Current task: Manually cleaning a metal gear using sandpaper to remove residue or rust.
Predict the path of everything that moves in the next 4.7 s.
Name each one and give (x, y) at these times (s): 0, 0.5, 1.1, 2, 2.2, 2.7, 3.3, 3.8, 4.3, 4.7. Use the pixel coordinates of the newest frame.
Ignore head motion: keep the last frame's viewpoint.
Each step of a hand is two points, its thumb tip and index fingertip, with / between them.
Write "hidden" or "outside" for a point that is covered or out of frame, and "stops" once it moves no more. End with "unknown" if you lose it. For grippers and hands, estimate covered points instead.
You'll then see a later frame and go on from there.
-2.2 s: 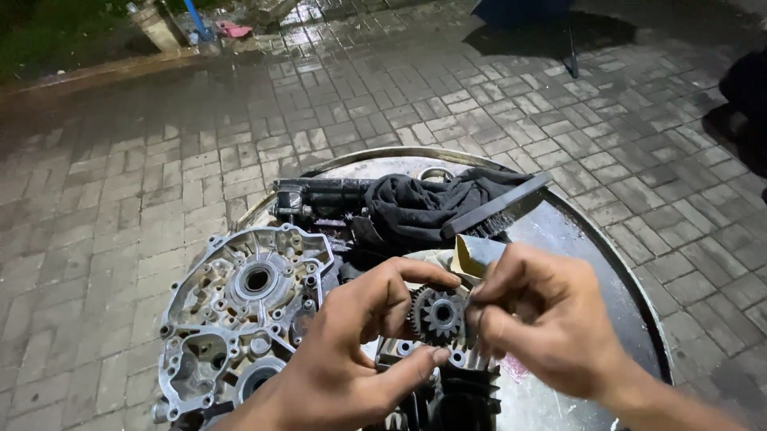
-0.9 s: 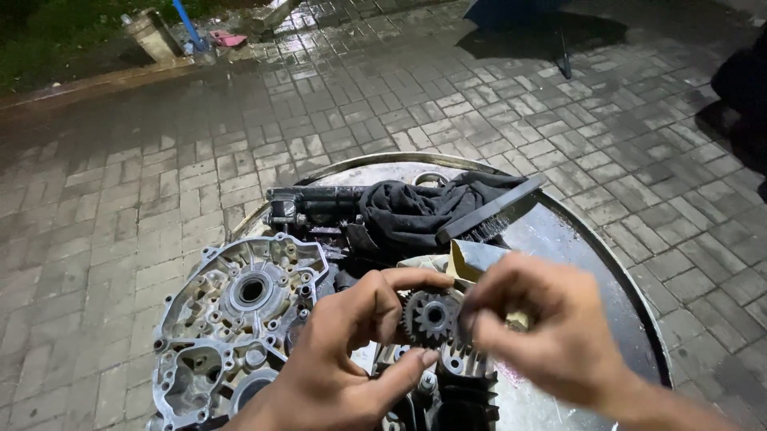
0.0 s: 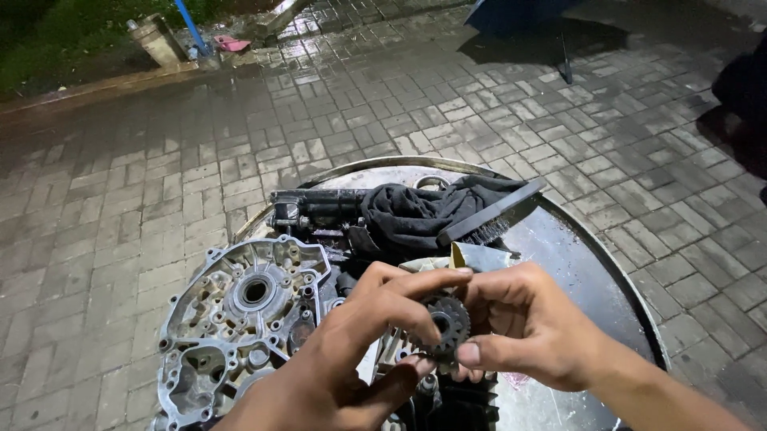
small metal double gear: (441, 324) (431, 312) (419, 321) (420, 302) (424, 308) (433, 315) (435, 318) (434, 318) (417, 307) (406, 298)
small gray piece of sandpaper: hidden hidden hidden (448, 322) (454, 330) (466, 329) (464, 342) (462, 338) (465, 291) (447, 295)
left hand: (420, 356)/(432, 342) (443, 369)/(433, 280) (435, 354)/(439, 283) (426, 330)/(416, 276) (430, 332)/(424, 290) (442, 344)/(418, 312) (438, 346)/(398, 335) (440, 348)/(391, 343) (436, 342)/(375, 330) (426, 330)/(369, 320)
right hand: (457, 356)/(460, 346) (446, 349)/(444, 335) (448, 347)/(428, 324) (451, 322)/(449, 288) (447, 315)/(459, 307) (459, 312)/(471, 306) (455, 337)/(502, 314) (457, 331)/(502, 318) (467, 300)/(471, 275) (450, 338)/(452, 313)

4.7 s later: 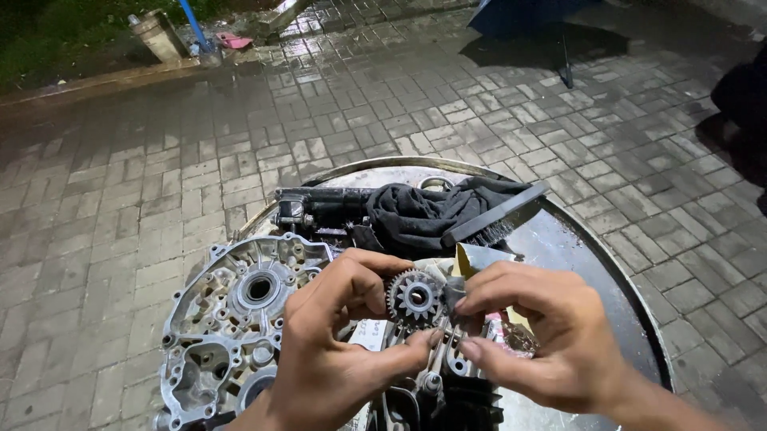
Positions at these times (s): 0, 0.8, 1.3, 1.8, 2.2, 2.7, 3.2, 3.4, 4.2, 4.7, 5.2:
small metal double gear: (416, 297) (429, 308) (438, 316) (436, 317) (433, 318) (437, 318) (434, 318) (438, 322) (432, 321) (419, 305) (421, 305)
small gray piece of sandpaper: (455, 295) (461, 324) (464, 331) (460, 341) (462, 339) (467, 315) (463, 316) (469, 301) (479, 300) (466, 301) (460, 295)
left hand: (435, 329)/(378, 318) (440, 337)/(389, 328) (442, 345)/(384, 352) (444, 345)/(377, 359) (445, 346)/(376, 359) (449, 353)/(388, 354) (444, 351)/(385, 355) (450, 355)/(380, 362) (453, 357)/(374, 356) (441, 338)/(370, 339) (441, 340)/(369, 337)
right hand: (458, 338)/(460, 313) (459, 318)/(475, 319) (460, 335)/(487, 331) (453, 336)/(484, 339) (453, 331)/(488, 332) (463, 310)/(489, 319) (458, 320)/(479, 330) (464, 304)/(484, 322) (481, 297)/(495, 314) (470, 332)/(481, 315) (469, 309)/(484, 305)

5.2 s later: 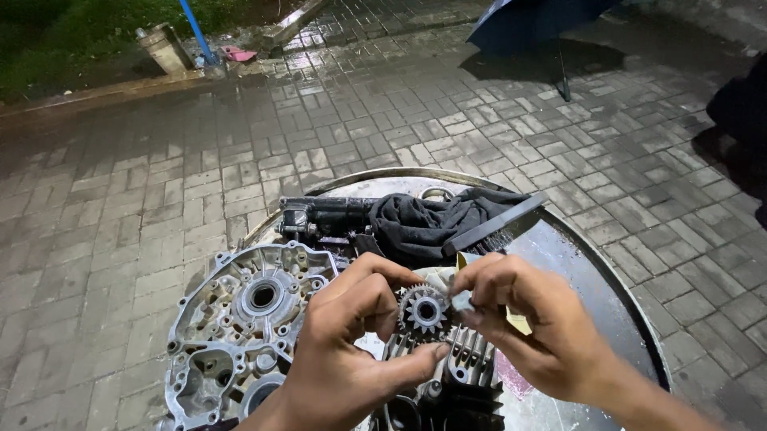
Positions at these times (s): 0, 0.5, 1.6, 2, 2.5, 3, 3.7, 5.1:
small metal double gear: (425, 310) (427, 314) (430, 317) (432, 316) (440, 329) (444, 333) (445, 340) (446, 344)
small gray piece of sandpaper: (463, 302) (482, 308) (495, 325) (472, 326) (470, 331) (475, 327) (474, 324) (475, 337)
left hand: (444, 344)/(375, 341) (445, 346)/(377, 342) (449, 350)/(385, 342) (449, 350)/(394, 342) (455, 359)/(401, 355) (457, 363)/(399, 355) (468, 385)/(397, 356) (469, 387)/(396, 366)
right hand: (471, 316)/(486, 311) (477, 328)/(490, 299) (490, 338)/(483, 313) (466, 325)/(478, 313) (463, 322)/(477, 317) (472, 329)/(489, 326) (469, 334)/(515, 329) (476, 345)/(530, 334)

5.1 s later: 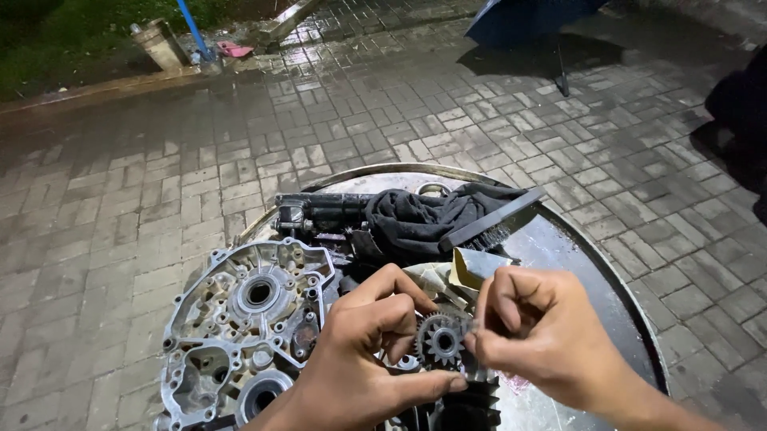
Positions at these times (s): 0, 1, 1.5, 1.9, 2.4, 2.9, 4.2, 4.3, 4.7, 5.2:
small metal double gear: (442, 340) (442, 340) (440, 320) (434, 323) (422, 308) (434, 322) (437, 328) (435, 324) (426, 312) (431, 313)
small gray piece of sandpaper: (471, 333) (473, 318) (462, 369) (464, 369) (473, 302) (462, 334) (463, 339) (463, 330) (462, 324) (460, 307)
left hand: (464, 383)/(391, 362) (461, 382)/(385, 357) (447, 357)/(425, 332) (452, 354)/(441, 292) (432, 342)/(418, 302) (438, 351)/(425, 328) (438, 360)/(408, 339) (440, 356)/(404, 337) (430, 347)/(400, 321) (438, 344)/(399, 330)
right hand: (473, 340)/(526, 329) (468, 315)/(494, 318) (459, 358)/(457, 348) (446, 345)/(449, 344) (470, 310)/(462, 287) (455, 329)/(467, 315) (458, 332)/(472, 325) (458, 327)/(475, 317) (463, 326)/(461, 314) (461, 312)/(472, 314)

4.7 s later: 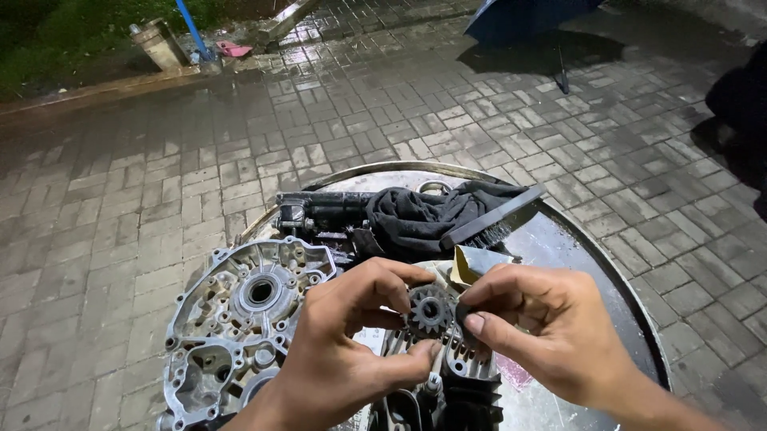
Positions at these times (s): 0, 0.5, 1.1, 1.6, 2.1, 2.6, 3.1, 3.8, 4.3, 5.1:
small metal double gear: (429, 309) (434, 310) (440, 317) (443, 316) (445, 318) (441, 320) (427, 310) (434, 306) (431, 317) (439, 319)
small gray piece of sandpaper: (465, 321) (463, 304) (468, 317) (470, 320) (470, 316) (469, 310) (476, 302) (464, 339) (455, 369) (466, 330)
left hand: (434, 344)/(404, 318) (442, 341)/(403, 326) (445, 349)/(404, 333) (446, 349)/(406, 335) (439, 354)/(407, 333) (429, 355)/(406, 338) (415, 340)/(408, 301) (444, 343)/(421, 281) (443, 359)/(430, 286) (442, 355)/(412, 328)
right hand: (466, 323)/(464, 311) (464, 309)/(475, 311) (464, 319)/(492, 327) (466, 323)/(488, 323) (471, 316)/(476, 317) (473, 317)/(470, 312) (496, 303)/(470, 297) (451, 329)/(449, 330) (450, 343)/(460, 359) (460, 325)/(466, 322)

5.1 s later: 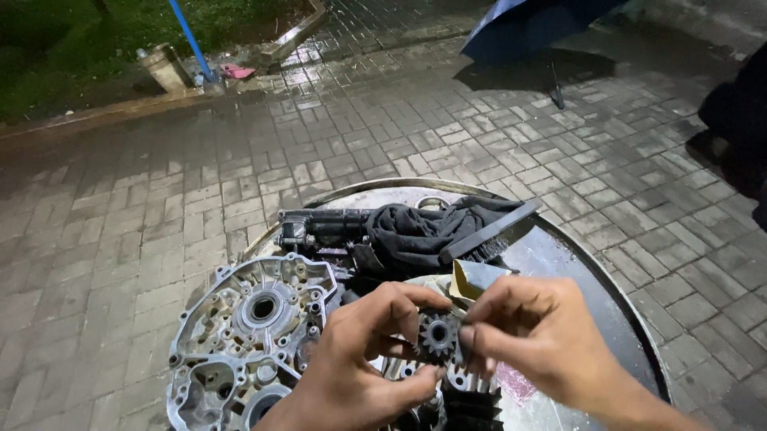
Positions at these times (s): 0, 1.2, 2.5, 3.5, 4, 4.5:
small gray piece of sandpaper: (465, 344) (467, 342) (454, 348) (464, 357) (473, 352) (480, 306)
left hand: (441, 369)/(411, 342) (440, 374)/(394, 354) (428, 357)/(391, 350) (439, 359)/(401, 356) (436, 374)/(403, 366) (432, 372)/(393, 357)
right hand: (459, 339)/(465, 336) (463, 337)/(471, 338) (459, 342)/(466, 336) (471, 351)/(478, 347) (471, 342)/(486, 340) (478, 306)/(485, 287)

